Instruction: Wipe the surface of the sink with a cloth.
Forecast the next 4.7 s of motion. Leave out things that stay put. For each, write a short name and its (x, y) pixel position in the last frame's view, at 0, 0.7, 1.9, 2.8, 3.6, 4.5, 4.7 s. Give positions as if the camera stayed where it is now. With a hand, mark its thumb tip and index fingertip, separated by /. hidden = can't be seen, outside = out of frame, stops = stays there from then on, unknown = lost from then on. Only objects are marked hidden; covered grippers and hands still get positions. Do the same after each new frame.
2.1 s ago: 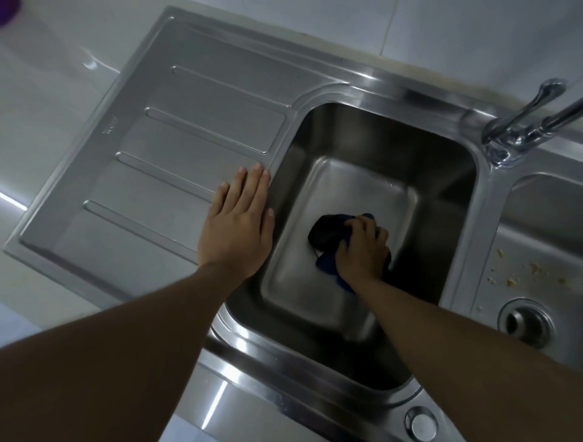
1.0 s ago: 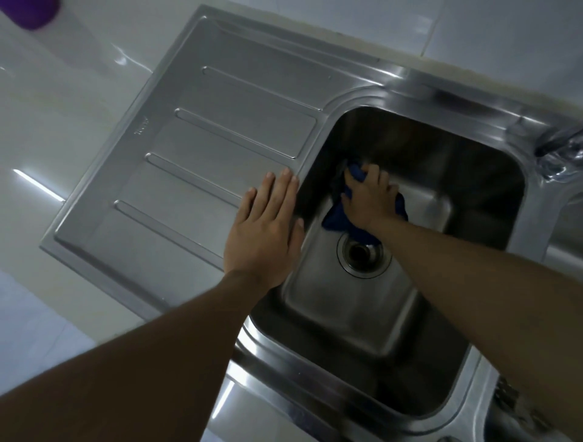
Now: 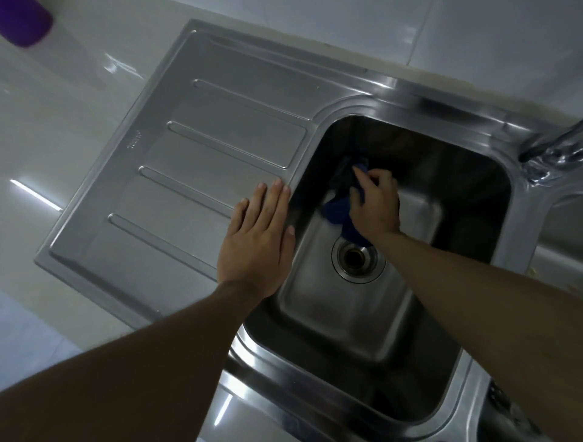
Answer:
dark blue and black cloth: (349, 202) (318, 252) (400, 264) (339, 375) (295, 359) (336, 337) (316, 297)
left hand: (289, 225)/(281, 187) (288, 224)/(282, 188) (290, 228)/(280, 188) (254, 244)/(257, 211) (234, 262)/(227, 225) (262, 218)/(259, 185) (263, 217)/(260, 183)
right hand: (354, 190)/(360, 169) (309, 259)/(314, 234) (393, 270)/(393, 222) (299, 345)/(310, 366) (259, 328)/(272, 347) (343, 339)/(323, 308) (305, 298)/(298, 270)

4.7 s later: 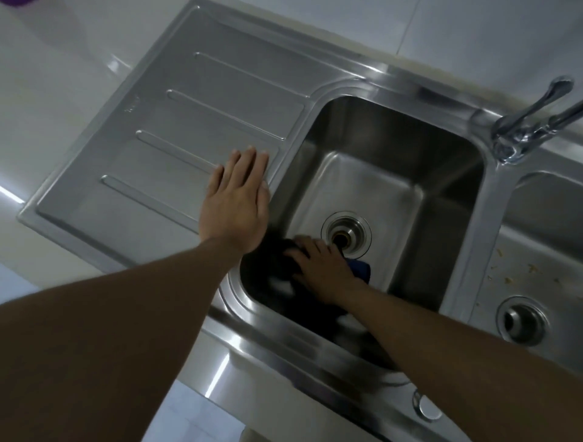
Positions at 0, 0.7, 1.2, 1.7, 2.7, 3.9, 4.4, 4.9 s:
dark blue and black cloth: (305, 272) (352, 208) (393, 236) (353, 328) (460, 332) (454, 327) (459, 295) (488, 222)
left hand: (262, 181)/(260, 150) (263, 182)/(258, 151) (264, 183)/(259, 151) (264, 182)/(258, 153) (365, 320)/(360, 282) (390, 331)/(395, 285) (404, 344)/(394, 285) (397, 338)/(392, 283)
right hand: (295, 272)/(288, 246) (346, 203)/(347, 173) (386, 231)/(388, 198) (335, 313)/(348, 321) (473, 304)/(479, 279) (463, 305)/(486, 279) (475, 272)/(499, 252) (497, 211)/(509, 184)

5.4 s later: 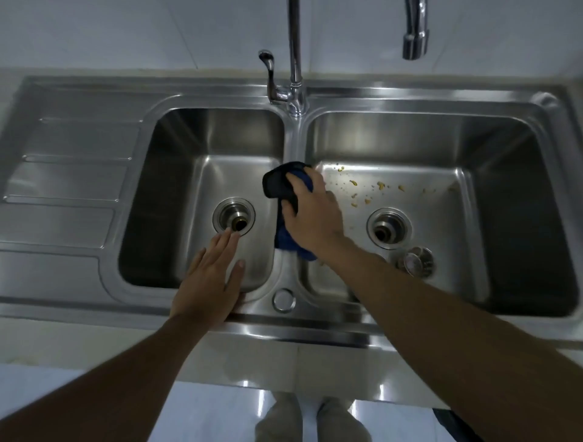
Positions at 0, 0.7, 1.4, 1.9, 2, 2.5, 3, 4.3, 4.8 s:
dark blue and black cloth: (290, 208) (404, 310) (405, 309) (544, 321) outside outside (577, 225) (419, 307) (318, 265)
left hand: (240, 261)/(235, 231) (300, 266)/(294, 233) (301, 265)/(293, 229) (415, 299)/(404, 262) (443, 310)/(431, 271) (443, 314)/(431, 272) (444, 317)/(431, 273) (305, 226)/(298, 194) (292, 216)/(284, 189)
right hand: (285, 202)/(290, 175) (396, 303)/(396, 294) (406, 303)/(400, 292) (537, 325)/(536, 309) (581, 331)/outside (572, 284)/(581, 255) (553, 240)/(556, 212) (395, 288)/(416, 300) (311, 241)/(306, 245)

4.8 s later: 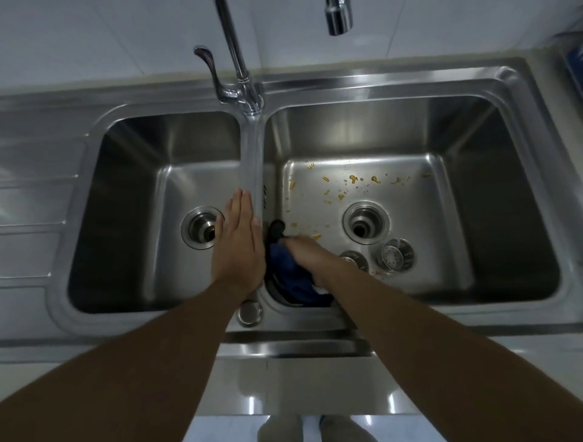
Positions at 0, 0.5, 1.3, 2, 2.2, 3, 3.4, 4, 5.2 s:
dark blue and black cloth: (290, 269) (278, 220) (287, 198) (342, 133) (320, 131) (443, 136) (432, 165) (434, 149) (301, 188)
left hand: (251, 219)/(242, 192) (253, 218)/(243, 190) (255, 218)/(244, 192) (276, 164)/(259, 136) (276, 165)/(259, 135) (279, 167)/(260, 136) stops
right hand: (279, 244)/(276, 248) (275, 191)/(270, 193) (284, 175)/(276, 172) (323, 154)/(313, 150) (308, 149)/(292, 142) (433, 146)/(423, 131) (426, 170)/(441, 154) (441, 146)/(441, 132) (286, 190)/(285, 175)

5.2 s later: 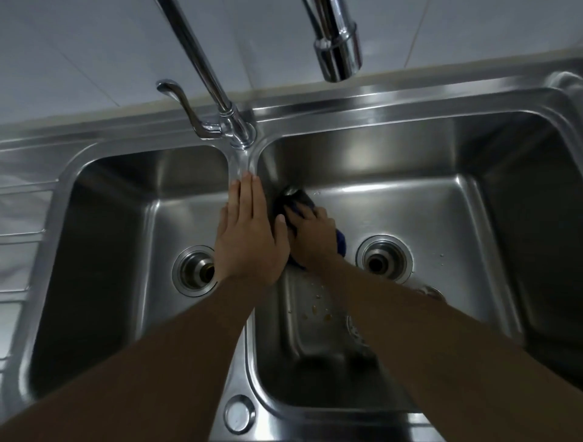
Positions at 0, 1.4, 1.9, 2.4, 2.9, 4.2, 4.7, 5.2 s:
dark blue and black cloth: (305, 223) (295, 214) (368, 200) (300, 239) (301, 269) (406, 231) (318, 212) (309, 204)
right hand: (287, 226)/(287, 208) (283, 229)/(292, 191) (351, 195)/(397, 189) (285, 252)/(290, 216) (292, 276)/(296, 240) (405, 246)/(402, 215) (310, 219)/(325, 190) (310, 211)/(308, 183)

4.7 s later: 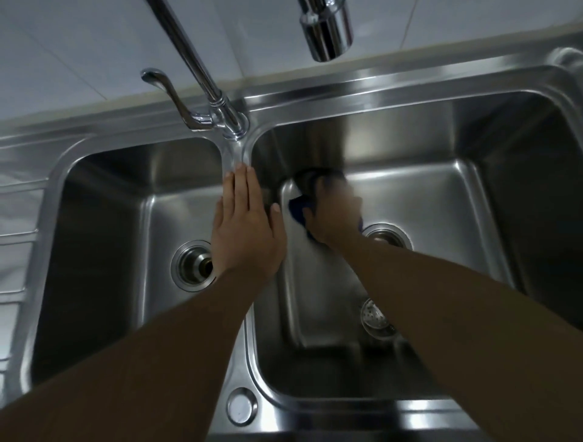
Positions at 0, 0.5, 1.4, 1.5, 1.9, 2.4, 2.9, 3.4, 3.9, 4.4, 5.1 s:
dark blue and black cloth: (314, 202) (306, 194) (462, 204) (462, 204) (462, 204) (462, 204) (462, 204) (462, 204) (462, 204) (449, 213) (382, 324)
metal sink strainer basket: (377, 318) (377, 318) (377, 318) (377, 318) (364, 297) (329, 196) stops
metal sink strainer basket: (424, 295) (424, 295) (424, 295) (424, 295) (424, 295) (424, 295) (424, 295) (425, 294) (374, 190) stops
right hand: (307, 210)/(322, 180) (307, 202)/(304, 173) (381, 238)/(382, 226) (373, 279)/(370, 270) (363, 281)/(359, 279) (340, 192)/(341, 191) (359, 215)/(367, 219) (417, 283)/(407, 281) (379, 185)/(382, 181) (433, 213)/(444, 189) (388, 340)/(365, 322)

